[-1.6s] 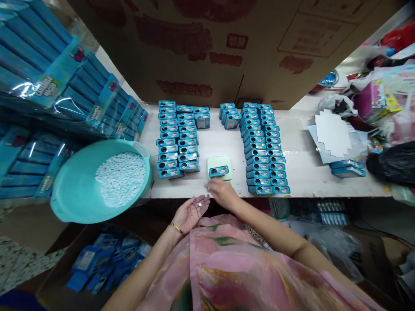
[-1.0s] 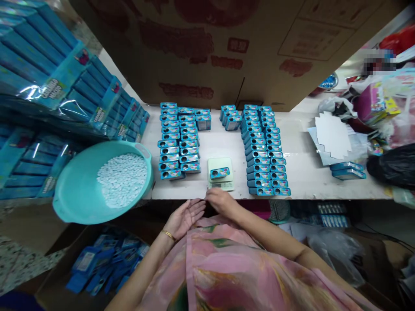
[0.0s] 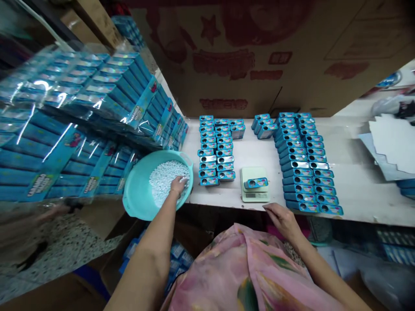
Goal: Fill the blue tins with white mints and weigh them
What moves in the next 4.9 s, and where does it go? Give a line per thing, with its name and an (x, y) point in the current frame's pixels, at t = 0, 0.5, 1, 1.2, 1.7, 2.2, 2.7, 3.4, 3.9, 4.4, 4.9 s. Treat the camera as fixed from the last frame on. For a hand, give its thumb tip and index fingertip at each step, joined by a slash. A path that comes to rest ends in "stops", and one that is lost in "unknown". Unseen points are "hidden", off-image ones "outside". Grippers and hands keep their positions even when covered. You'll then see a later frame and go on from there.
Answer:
handful of white mints: (182, 181) (162, 191) (158, 196) (166, 196) (218, 215) (236, 201) (231, 209) (232, 221) (237, 205) (226, 218) (225, 217)
left hand: (187, 178)/(185, 177) (160, 186)/(160, 188) (155, 192)/(154, 190) (163, 189)/(162, 189) (220, 208)/(225, 200) (236, 195)/(240, 192) (230, 203)/(234, 199) (234, 212)/(238, 213) (237, 199)/(243, 196) (227, 211)/(232, 205) (226, 211)/(230, 204)
right hand: (269, 211)/(263, 209) (246, 216)/(241, 215) (236, 223)/(231, 222) (238, 222)/(233, 222) (225, 220)/(222, 216) (247, 197)/(244, 196) (261, 186)/(255, 183) (237, 220)/(235, 218) (256, 187)/(253, 186) (281, 189)/(276, 187) (271, 189)/(273, 176)

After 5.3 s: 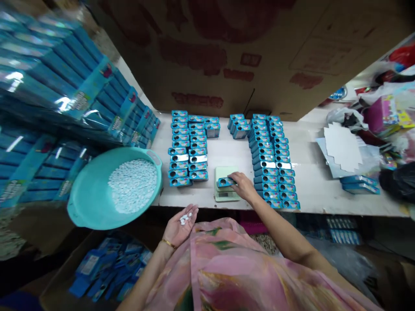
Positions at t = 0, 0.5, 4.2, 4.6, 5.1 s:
blue mint tin: (226, 182) (206, 135) (213, 136) stops
handful of white mints: (185, 219) (61, 276) (209, 219) (209, 215) (170, 221)
left hand: (186, 212)/(190, 204) (48, 265)/(50, 255) (211, 209)/(214, 209) (209, 207)/(214, 205) (174, 213)/(178, 209)
right hand: (232, 184)/(227, 175) (206, 138)/(203, 135) (264, 192)/(257, 187) (227, 209)/(221, 206) (241, 157)/(241, 141)

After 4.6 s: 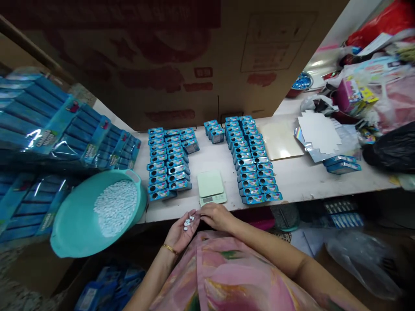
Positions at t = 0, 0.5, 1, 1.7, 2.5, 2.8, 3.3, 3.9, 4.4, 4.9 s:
blue mint tin: (217, 135) (217, 135) (216, 137) (204, 183) (204, 183) (204, 183) (204, 183) (204, 183) (204, 183) (187, 194)
handful of white mints: (189, 222) (152, 235) (161, 241) (180, 214) (180, 233) (182, 228) (177, 227) (176, 233) (177, 221) (183, 201)
left hand: (188, 215)/(193, 211) (156, 227)/(160, 222) (162, 232)/(165, 227) (180, 206)/(186, 202) (184, 219)/(187, 219) (184, 216)/(192, 213) (180, 215)/(182, 212) (180, 217)/(190, 212) (177, 211)/(181, 208) (180, 191)/(184, 189)
right hand: (204, 213)/(198, 211) (218, 159)/(215, 145) (220, 136)/(219, 132) (195, 203)/(192, 193) (186, 226)/(182, 227) (203, 187)/(199, 187) (182, 228)/(181, 225) (179, 232)/(179, 232) (211, 192)/(214, 178) (195, 198)/(187, 189)

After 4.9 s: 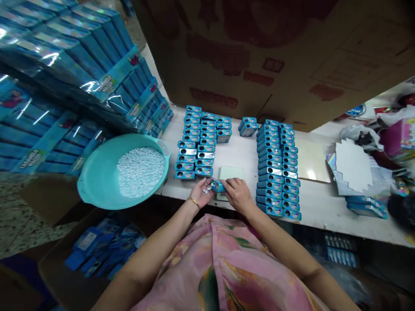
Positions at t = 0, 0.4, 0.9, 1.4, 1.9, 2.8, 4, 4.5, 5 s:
blue mint tin: (220, 186) (226, 185) (226, 188) (233, 179) (236, 179) (236, 179) (236, 179) (233, 166) (223, 140)
handful of white mints: (207, 188) (211, 186) (215, 188) (207, 191) (199, 202) (200, 211) (203, 206) (192, 204) (177, 208)
left hand: (207, 178)/(212, 178) (212, 178)/(217, 178) (218, 179)/(222, 179) (208, 183)/(212, 182) (199, 194)/(204, 191) (202, 203)/(207, 200) (205, 198)/(211, 196) (195, 195)/(197, 196) (181, 200)/(182, 199)
right hand: (225, 191)/(220, 181) (227, 193)/(220, 184) (231, 196)/(222, 186) (238, 184)/(239, 178) (243, 192)/(242, 184) (207, 212)/(201, 210) (237, 191)/(234, 183) (238, 169)/(235, 160) (249, 132)/(249, 125)

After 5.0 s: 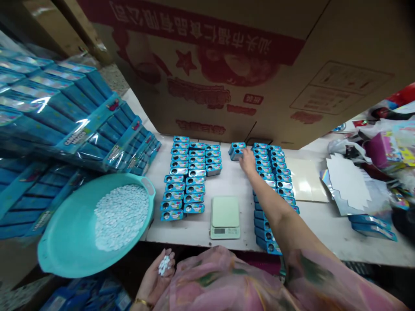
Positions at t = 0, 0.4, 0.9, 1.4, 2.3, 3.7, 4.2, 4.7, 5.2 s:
blue mint tin: (238, 154) (237, 159) (229, 211) (227, 218) (227, 218) (227, 218) (223, 217) (222, 191) (214, 176)
handful of white mints: (164, 265) (171, 260) (182, 252) (183, 261) (198, 254) (182, 260) (184, 257) (178, 252) (167, 263)
left hand: (169, 251)/(170, 251) (175, 247)/(176, 248) (186, 242)/(189, 242) (188, 245)/(199, 238) (201, 241)/(205, 242) (185, 248)/(190, 243) (186, 246)/(191, 241) (179, 241)/(184, 233) (168, 252)/(173, 241)
right hand: (239, 158)/(239, 151) (245, 162)/(242, 162) (242, 214)/(236, 213) (190, 262)/(186, 255) (208, 247)/(206, 244) (234, 224)/(231, 221) (221, 223)/(216, 219) (224, 197)/(222, 187) (237, 149)/(236, 144)

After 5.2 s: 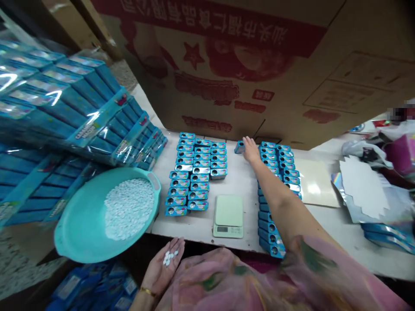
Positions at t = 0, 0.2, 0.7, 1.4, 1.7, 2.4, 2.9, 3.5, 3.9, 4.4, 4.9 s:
blue mint tin: (241, 146) (243, 150) (229, 214) (231, 215) (231, 215) (231, 215) (228, 216) (216, 232) (229, 218) stops
handful of white mints: (170, 257) (170, 261) (193, 242) hidden hidden (200, 254) (196, 241) (203, 232) (199, 235) (197, 262) (190, 277)
left hand: (172, 246)/(176, 236) (173, 248)/(177, 239) (195, 232)/(201, 229) (190, 248)/(197, 250) (197, 247)/(203, 248) (202, 242)/(205, 242) (195, 232)/(200, 230) (200, 222)/(204, 223) (200, 229)/(203, 224) (201, 252)/(204, 242) (195, 268)/(198, 255)
right hand: (244, 148)/(242, 143) (246, 148)/(245, 148) (235, 220)/(231, 208) (191, 266)/(189, 261) (196, 266)/(193, 261) (211, 257)/(207, 250) (234, 222)/(232, 211) (226, 240)/(219, 225) (233, 224)/(232, 214) (204, 258)/(202, 247) (188, 278)/(185, 262)

